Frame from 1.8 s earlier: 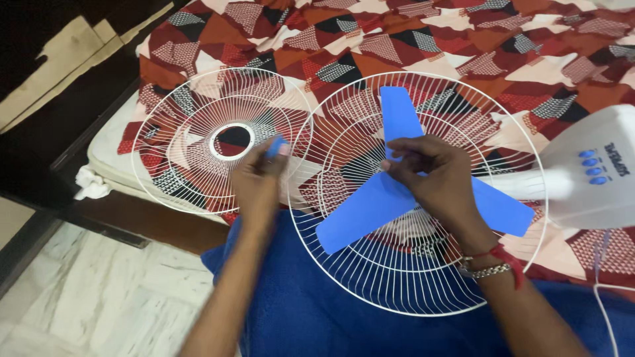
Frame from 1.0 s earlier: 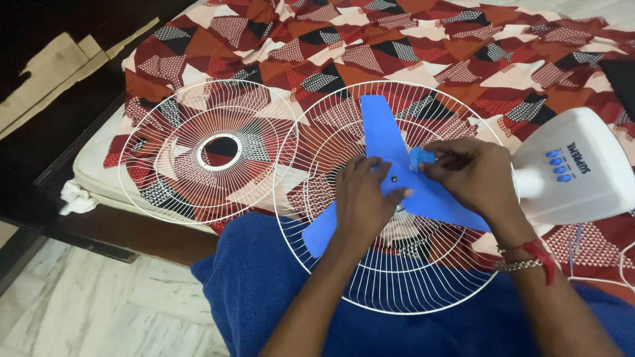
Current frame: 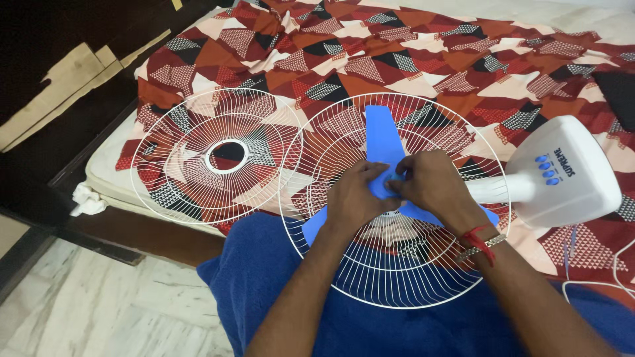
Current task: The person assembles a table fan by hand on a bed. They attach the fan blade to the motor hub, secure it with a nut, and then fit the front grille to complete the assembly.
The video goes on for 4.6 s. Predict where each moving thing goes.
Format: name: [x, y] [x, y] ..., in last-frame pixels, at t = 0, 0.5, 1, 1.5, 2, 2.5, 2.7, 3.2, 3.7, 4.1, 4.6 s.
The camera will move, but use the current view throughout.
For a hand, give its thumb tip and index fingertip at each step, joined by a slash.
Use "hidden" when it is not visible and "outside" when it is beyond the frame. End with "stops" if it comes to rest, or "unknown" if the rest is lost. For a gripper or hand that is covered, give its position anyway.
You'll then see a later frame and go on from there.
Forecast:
blue three-wing fan blade: [387, 180] [384, 182] [382, 183] [384, 184] [381, 184] [381, 185] [383, 185] [388, 189] [392, 192] stops
left hand: [400, 208]/[385, 167] [401, 209]/[375, 149] [399, 212]/[367, 142] [398, 212]/[371, 145] [399, 213]/[368, 146] [400, 211]/[369, 146] [399, 210]/[375, 152] [398, 210]/[382, 164] [397, 216]/[381, 175] [392, 221]/[380, 168] [394, 221]/[380, 154]
right hand: [391, 187]/[403, 173] [385, 179]/[397, 169] [388, 184]/[396, 171] [396, 193]/[381, 178] [381, 182]/[401, 180] [394, 187]/[381, 173] [389, 187]/[396, 168] [401, 190]/[395, 160] [402, 214]/[413, 157] [411, 209]/[433, 152] [419, 208]/[434, 157]

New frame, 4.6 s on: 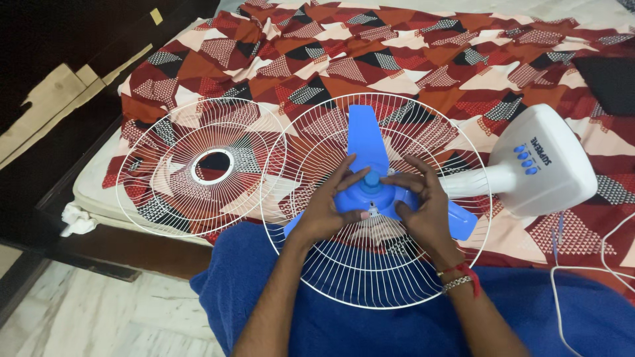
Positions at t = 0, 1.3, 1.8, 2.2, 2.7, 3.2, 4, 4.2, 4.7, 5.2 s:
right hand: [396, 207]/[408, 156] [388, 209]/[405, 154] [390, 211]/[405, 152] [393, 206]/[411, 151] [389, 211]/[405, 158] [387, 211]/[408, 156] [383, 210]/[406, 157] stops

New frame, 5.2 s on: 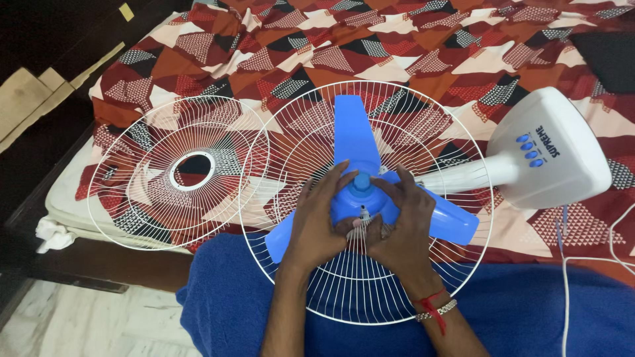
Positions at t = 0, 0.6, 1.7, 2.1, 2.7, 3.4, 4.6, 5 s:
blue three-wing fan blade: [360, 195] [361, 195] [362, 196] [360, 196] [361, 198] [358, 200] [335, 191] [335, 191]
white wire front grille: [188, 172] [188, 172] [188, 172] [188, 172] [188, 172] [188, 172] [180, 174] [118, 181]
left hand: [368, 223]/[347, 161] [362, 223]/[341, 165] [367, 220]/[353, 179] [358, 219]/[346, 183] [359, 214]/[350, 188] [362, 216]/[343, 175] [146, 246]/[156, 244] [126, 258]/[132, 255]
right hand: [373, 216]/[400, 166] [372, 219]/[398, 165] [374, 214]/[405, 167] [368, 220]/[401, 164] [358, 217]/[410, 161] [364, 217]/[384, 172] [192, 241]/[192, 240] [177, 236]/[179, 237]

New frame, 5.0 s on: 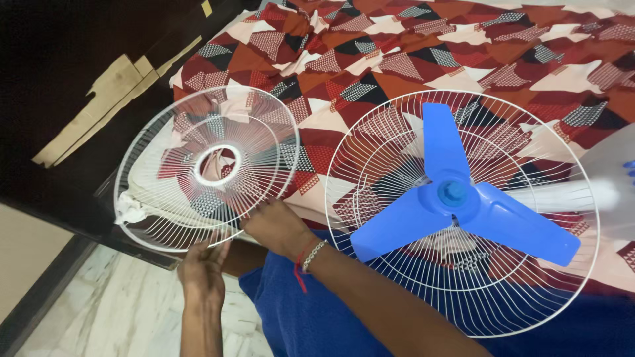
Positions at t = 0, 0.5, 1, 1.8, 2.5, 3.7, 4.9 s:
small blue blade nut: [452, 192] [452, 192] [445, 196] [448, 199] [446, 194] hidden [435, 193]
blue three-wing fan blade: [451, 198] [451, 198] [451, 198] [447, 207] [445, 204] [427, 204] [442, 205]
white wire front grille: [213, 167] [225, 138] [287, 140] [284, 150] [290, 156] stops
left hand: [203, 241]/[207, 239] [220, 234]/[224, 228] [282, 208]/[288, 203] [329, 208]/[323, 199] [414, 242]/[378, 213] [404, 250]/[389, 207] [423, 264]/[395, 209]
right hand: [257, 226]/[258, 227] [316, 213]/[304, 187] [450, 206]/[456, 189] [442, 210]/[454, 189] [438, 204]/[456, 193] [424, 194]/[450, 200] [468, 174]/[476, 176]

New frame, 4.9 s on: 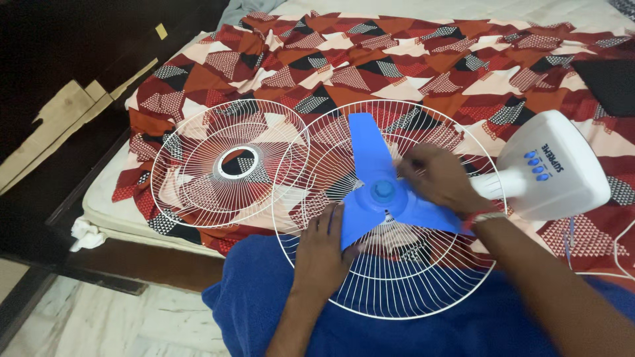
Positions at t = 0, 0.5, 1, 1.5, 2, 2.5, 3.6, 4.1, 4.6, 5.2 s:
white wire front grille: [234, 163] [234, 163] [234, 163] [234, 163] [234, 163] [224, 166] [198, 172] [136, 164] [158, 153] [387, 197]
left hand: [366, 251]/[338, 203] [356, 258]/[330, 193] [295, 214]/[253, 198] [275, 213]/[268, 199] [268, 206]/[257, 198] [231, 202]/[222, 197] [193, 236]/[199, 225] [156, 258]/[152, 238] [136, 282]/[164, 242] [210, 267]/[255, 235]
right hand: [397, 167]/[408, 169] [439, 192]/[442, 172] [488, 180]/[496, 164] [486, 188]/[488, 185] [482, 175]/[490, 164] [330, 197]/[332, 184] [245, 220]/[249, 221] [232, 227]/[214, 220] [289, 236]/[274, 236] [496, 291]/[479, 273]

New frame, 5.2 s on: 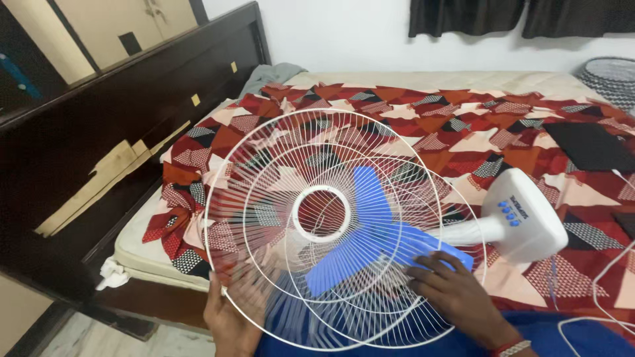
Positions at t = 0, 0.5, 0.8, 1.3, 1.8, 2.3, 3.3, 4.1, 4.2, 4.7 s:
white wire front grille: [321, 218] [368, 221] [395, 232] [394, 220] [395, 232] [391, 187] [375, 207] [367, 230] [367, 231] [368, 235]
left hand: [211, 274]/[246, 253] [297, 284]/[306, 253] [304, 287]/[317, 255] [288, 255]/[293, 230] [292, 236]/[293, 218] [284, 211]/[280, 199] [266, 218]/[269, 214] [295, 233]/[278, 239] [293, 235]/[281, 240] [296, 237]/[283, 241]
right hand: [423, 296]/[409, 281] [473, 260]/[505, 223] [484, 236]/[519, 201] [497, 213]/[524, 182] [493, 207]/[512, 179] [473, 176]/[486, 159] [448, 164]/[469, 173] [424, 197]/[441, 204] [426, 199]/[443, 205] [430, 206]/[443, 214]

